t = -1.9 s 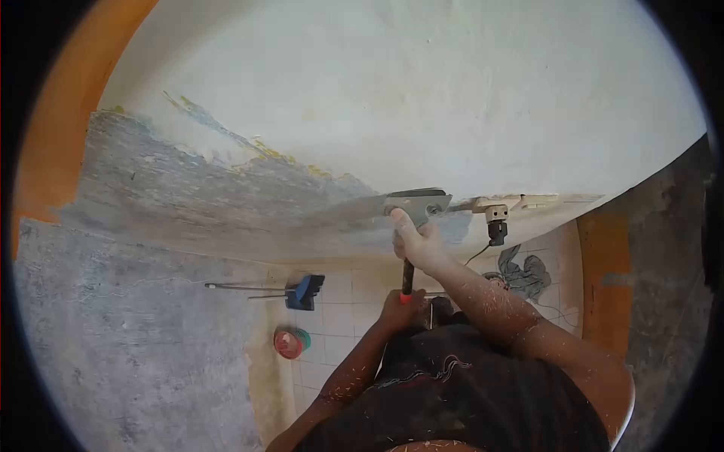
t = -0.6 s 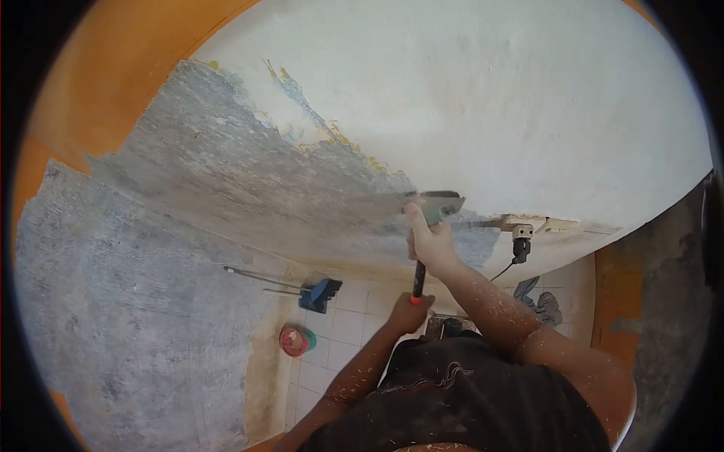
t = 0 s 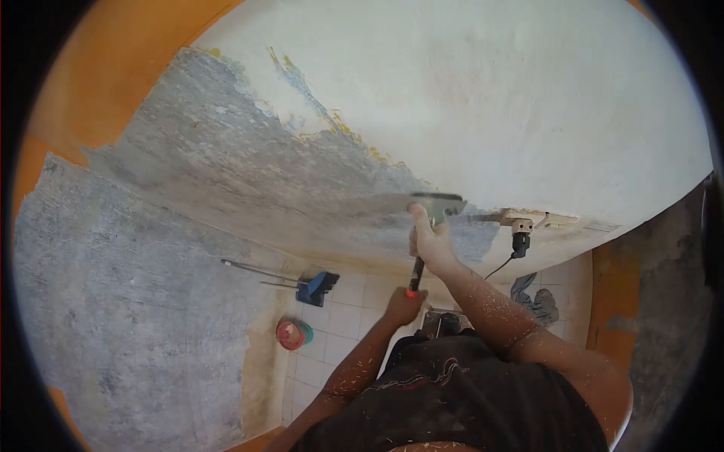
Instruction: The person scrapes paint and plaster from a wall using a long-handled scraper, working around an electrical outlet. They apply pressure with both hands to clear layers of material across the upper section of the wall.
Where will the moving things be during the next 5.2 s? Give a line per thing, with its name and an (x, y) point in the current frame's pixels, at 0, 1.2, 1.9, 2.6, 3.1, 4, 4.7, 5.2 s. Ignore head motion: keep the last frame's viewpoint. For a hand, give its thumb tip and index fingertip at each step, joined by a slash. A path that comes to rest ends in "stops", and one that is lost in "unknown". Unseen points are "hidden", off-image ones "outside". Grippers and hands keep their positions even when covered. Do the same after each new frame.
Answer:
long-handled scraper with black and orange grip: (422, 253) (385, 203) (393, 223) (395, 226) (400, 240) (392, 234) (360, 221) (344, 205)
left hand: (424, 292)/(416, 303) (398, 264)/(400, 277) (397, 283)/(397, 293) (395, 285)/(393, 293) (402, 300)/(398, 313) (397, 290)/(393, 307) (378, 285)/(375, 305) (374, 276)/(372, 297)
right hand: (415, 207)/(414, 222) (349, 146)/(361, 163) (361, 172)/(377, 198) (373, 157)/(388, 194) (379, 180)/(395, 212) (371, 174)/(383, 203) (320, 166)/(333, 181) (293, 151)/(308, 166)

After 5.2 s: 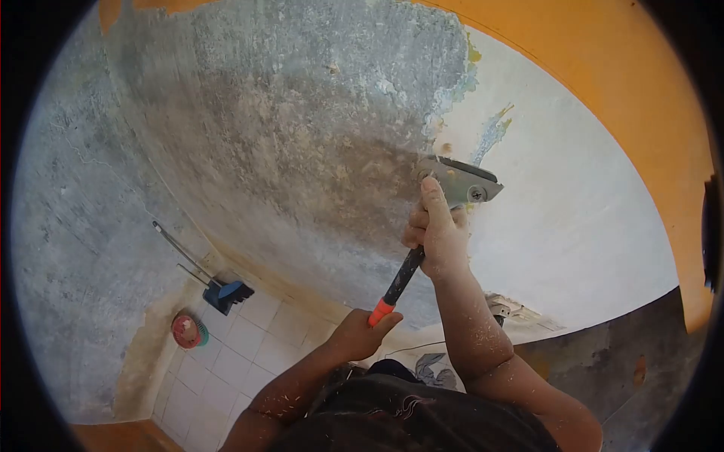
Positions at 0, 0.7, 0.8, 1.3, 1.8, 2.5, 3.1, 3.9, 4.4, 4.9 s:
long-handled scraper with black and orange grip: (420, 249) (405, 236) (407, 258) (399, 253) (405, 230) (416, 232) (417, 262) (436, 250) (431, 266) (443, 241)
left hand: (395, 320)/(379, 340) (385, 309)/(372, 330) (386, 320)/(374, 341) (384, 317)/(371, 340) (379, 301)/(362, 324) (381, 302)/(361, 325) (384, 318)/(361, 337) (397, 312)/(373, 334) (396, 322)/(375, 341) (404, 309)/(385, 332)
right hand: (429, 181)/(427, 201) (408, 170)/(408, 186) (411, 189)/(413, 202) (399, 191)/(401, 202) (408, 159)/(413, 179) (434, 162)/(432, 188) (440, 193)/(435, 212) (463, 183)/(462, 215) (455, 203)/(447, 216) (464, 166)/(460, 189)

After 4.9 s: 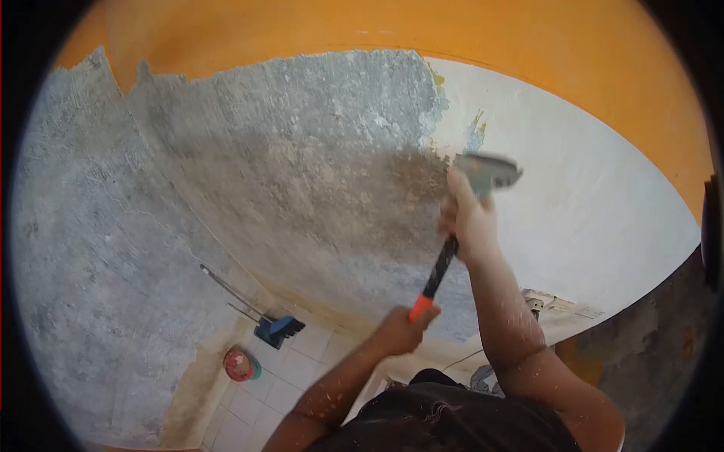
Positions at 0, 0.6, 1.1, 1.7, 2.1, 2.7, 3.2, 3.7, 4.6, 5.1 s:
long-handled scraper with black and orange grip: (454, 241) (449, 252) (436, 247) (439, 228) (451, 244) (441, 217) (452, 254) (433, 252) (441, 248) (439, 249)
left hand: (433, 310)/(418, 332) (428, 315)/(417, 336) (421, 313)/(414, 332) (428, 293)/(413, 316) (435, 309)/(422, 331) (437, 287)/(422, 315) (444, 316)/(432, 340) (406, 334)/(397, 317) (406, 330)/(400, 315) (404, 327)/(402, 317)
right hand: (454, 172)/(456, 193) (449, 185)/(452, 208) (433, 183)/(430, 196) (434, 162)/(431, 177) (446, 176)/(443, 186) (429, 145)/(436, 163) (445, 193)/(443, 209) (455, 187)/(446, 210) (448, 228)/(449, 227) (451, 229)/(452, 226)

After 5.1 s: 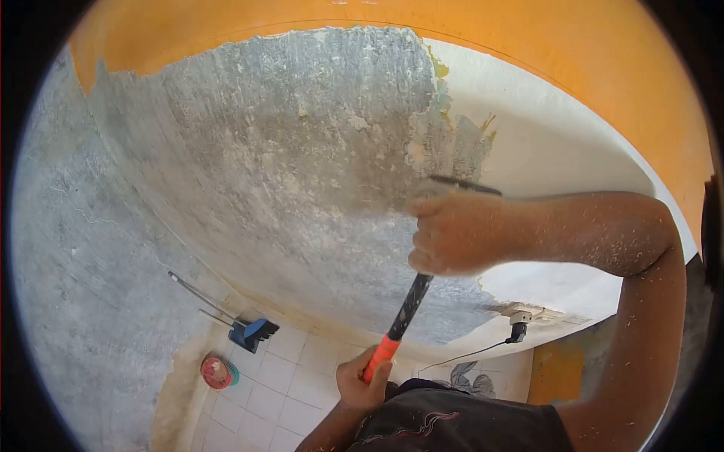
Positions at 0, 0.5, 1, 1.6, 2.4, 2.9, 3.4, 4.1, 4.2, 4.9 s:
long-handled scraper with black and orange grip: (425, 275) (420, 261) (428, 274) (443, 265) (440, 277) (434, 238) (444, 274) (441, 281) (431, 260) (423, 265)
left hand: (387, 359)/(383, 346) (381, 351)/(376, 337) (385, 360)/(383, 347) (403, 362)/(398, 339) (407, 375)/(401, 358) (398, 350)/(395, 332) (414, 379)/(404, 355) (418, 383)/(408, 363) (403, 361)/(392, 343) (387, 371)/(383, 354)
right hand: (441, 255)/(444, 253) (435, 239)/(441, 233) (436, 257)/(444, 251) (437, 253)/(457, 245) (432, 264)/(447, 251) (426, 214)/(445, 201) (449, 254)/(462, 247) (441, 259)/(450, 251) (436, 239)/(444, 232) (422, 253)/(436, 238)

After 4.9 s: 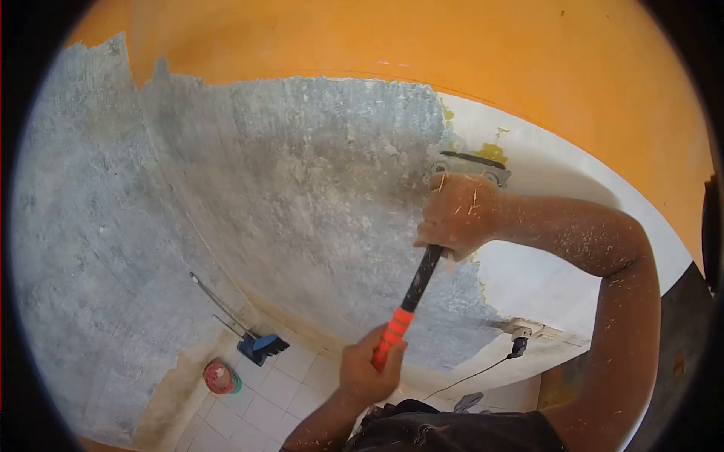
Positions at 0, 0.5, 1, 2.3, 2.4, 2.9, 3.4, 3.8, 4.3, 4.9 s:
long-handled scraper with black and orange grip: (432, 255) (426, 242) (422, 253) (419, 234) (414, 245) (414, 258) (434, 244) (441, 243) (452, 249) (446, 242)
left hand: (398, 345)/(396, 331) (399, 333)/(396, 321) (389, 344)/(386, 325) (391, 322)/(382, 307) (376, 329)/(365, 314) (357, 329)/(348, 317) (391, 345)/(386, 327) (414, 343)/(413, 331) (438, 350)/(433, 335) (443, 344)/(440, 334)
right hand: (432, 246)/(443, 236) (423, 229)/(432, 218) (424, 244)/(432, 234) (417, 215)/(430, 211) (423, 231)/(431, 228) (444, 252)/(436, 241) (443, 225)/(450, 218) (450, 226)/(458, 219) (458, 220)/(466, 221) (461, 231)/(469, 231)

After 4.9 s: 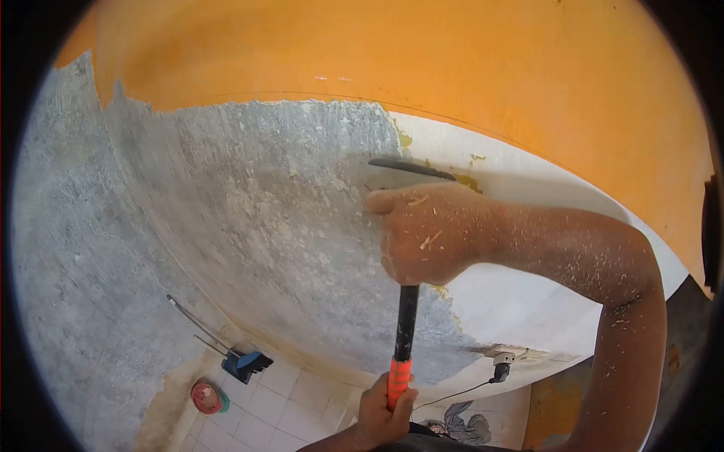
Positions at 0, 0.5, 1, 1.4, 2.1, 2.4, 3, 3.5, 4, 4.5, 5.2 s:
long-handled scraper with black and orange grip: (409, 287) (409, 296) (395, 283) (402, 295) (404, 296) (407, 296) (410, 298) (387, 272) (402, 320) (390, 305) (372, 293)
left hand: (410, 392)/(408, 381) (414, 394)/(409, 380) (398, 390)/(394, 380) (399, 399)/(394, 389) (402, 400)/(398, 399) (402, 404)/(394, 399) (400, 410)/(396, 411) (382, 370)/(374, 371) (340, 388)/(327, 383) (363, 389)/(353, 380) (349, 378)/(350, 375)
right hand: (424, 279)/(435, 279) (420, 271)/(424, 268) (410, 268)/(413, 270) (409, 270)/(413, 270) (418, 266)/(416, 266) (423, 271)/(423, 268) (429, 275)/(430, 272) (410, 260)/(411, 254) (439, 313)/(444, 303) (411, 278)/(416, 280) (394, 270)/(390, 275)

